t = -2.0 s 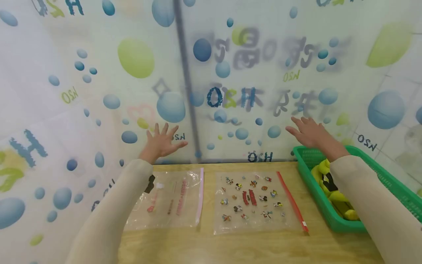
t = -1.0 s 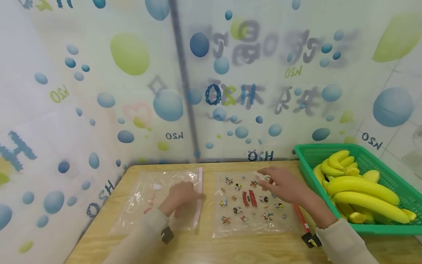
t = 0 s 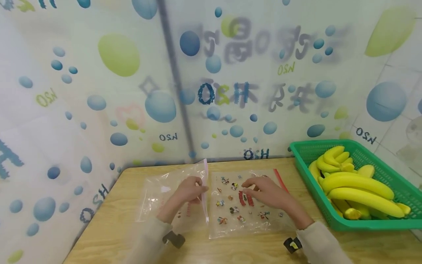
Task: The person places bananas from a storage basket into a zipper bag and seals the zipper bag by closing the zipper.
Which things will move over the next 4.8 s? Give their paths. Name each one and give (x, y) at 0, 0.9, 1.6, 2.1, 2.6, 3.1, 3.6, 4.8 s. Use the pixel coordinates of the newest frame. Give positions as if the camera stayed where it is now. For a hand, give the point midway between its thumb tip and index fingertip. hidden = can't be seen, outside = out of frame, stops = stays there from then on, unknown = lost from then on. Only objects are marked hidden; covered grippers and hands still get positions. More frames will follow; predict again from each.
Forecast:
clear bag with pink zipper: (175, 198) (193, 199) (195, 201) (196, 200) (196, 200) (200, 200) (204, 202) (206, 201)
left hand: (201, 189) (222, 190) (222, 188) (222, 189) (224, 189) (221, 187) (222, 190) (205, 176)
right hand: (239, 189) (219, 182) (220, 178) (221, 178) (222, 180) (221, 187) (224, 186) (228, 190)

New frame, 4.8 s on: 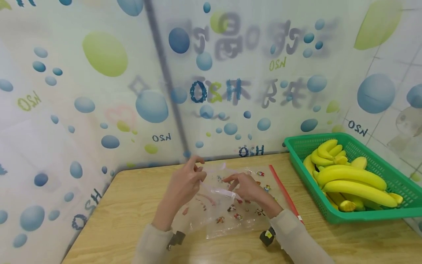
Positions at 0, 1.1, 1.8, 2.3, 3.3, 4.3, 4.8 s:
large yellow banana bunch: (355, 184) (355, 184) (355, 184) (358, 185) (355, 185) (343, 154) (297, 151)
right hand: (224, 189) (224, 180) (289, 169) (317, 181) (325, 178) (321, 136) (294, 128)

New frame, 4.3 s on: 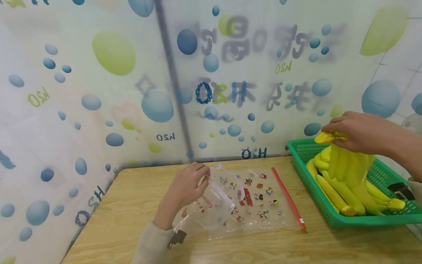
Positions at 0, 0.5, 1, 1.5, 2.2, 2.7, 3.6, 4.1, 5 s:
large yellow banana bunch: (349, 158) (305, 154) (263, 164) (241, 177) (225, 191) (213, 201) (205, 204) (203, 204) (199, 210)
left hand: (205, 178) (205, 179) (204, 179) (204, 177) (206, 174) (205, 170) (207, 168) stops
right hand: (326, 140) (300, 132) (261, 145) (239, 159) (221, 172) (216, 180) (212, 184) (206, 185) (205, 195)

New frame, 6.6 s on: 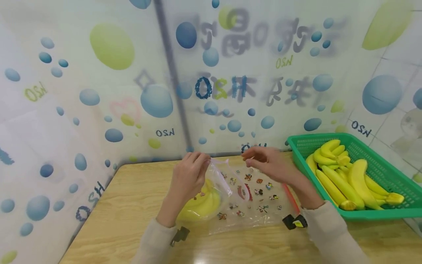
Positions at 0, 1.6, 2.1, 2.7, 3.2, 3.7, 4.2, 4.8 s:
bunch of three yellow bananas: (331, 153) hidden hidden (335, 142) (306, 145) (269, 167) (251, 178) (250, 177)

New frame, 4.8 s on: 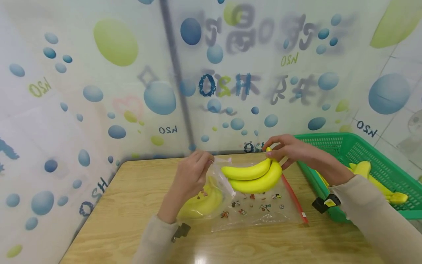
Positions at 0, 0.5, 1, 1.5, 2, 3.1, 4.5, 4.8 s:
bunch of three yellow bananas: (254, 177) (242, 175) (238, 178) (228, 179) (218, 181) (212, 184) (208, 182) (208, 185)
right hand: (260, 152) (247, 154) (239, 159) (227, 168) (219, 172) (211, 182) stops

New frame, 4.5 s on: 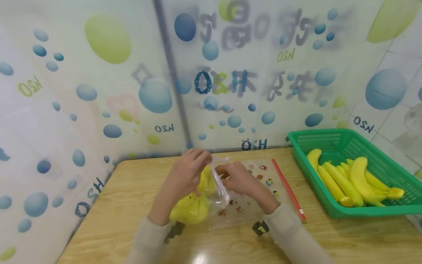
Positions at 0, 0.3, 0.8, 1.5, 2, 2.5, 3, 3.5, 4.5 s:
yellow banana bunch with thick stem: (340, 183) (340, 183) (340, 183) (340, 183) (340, 183) (340, 183) (336, 183) (340, 182) (335, 151)
right hand: (210, 177) (209, 177) (207, 179) (227, 176) (289, 168) (329, 193) (341, 205) (336, 178) (339, 135)

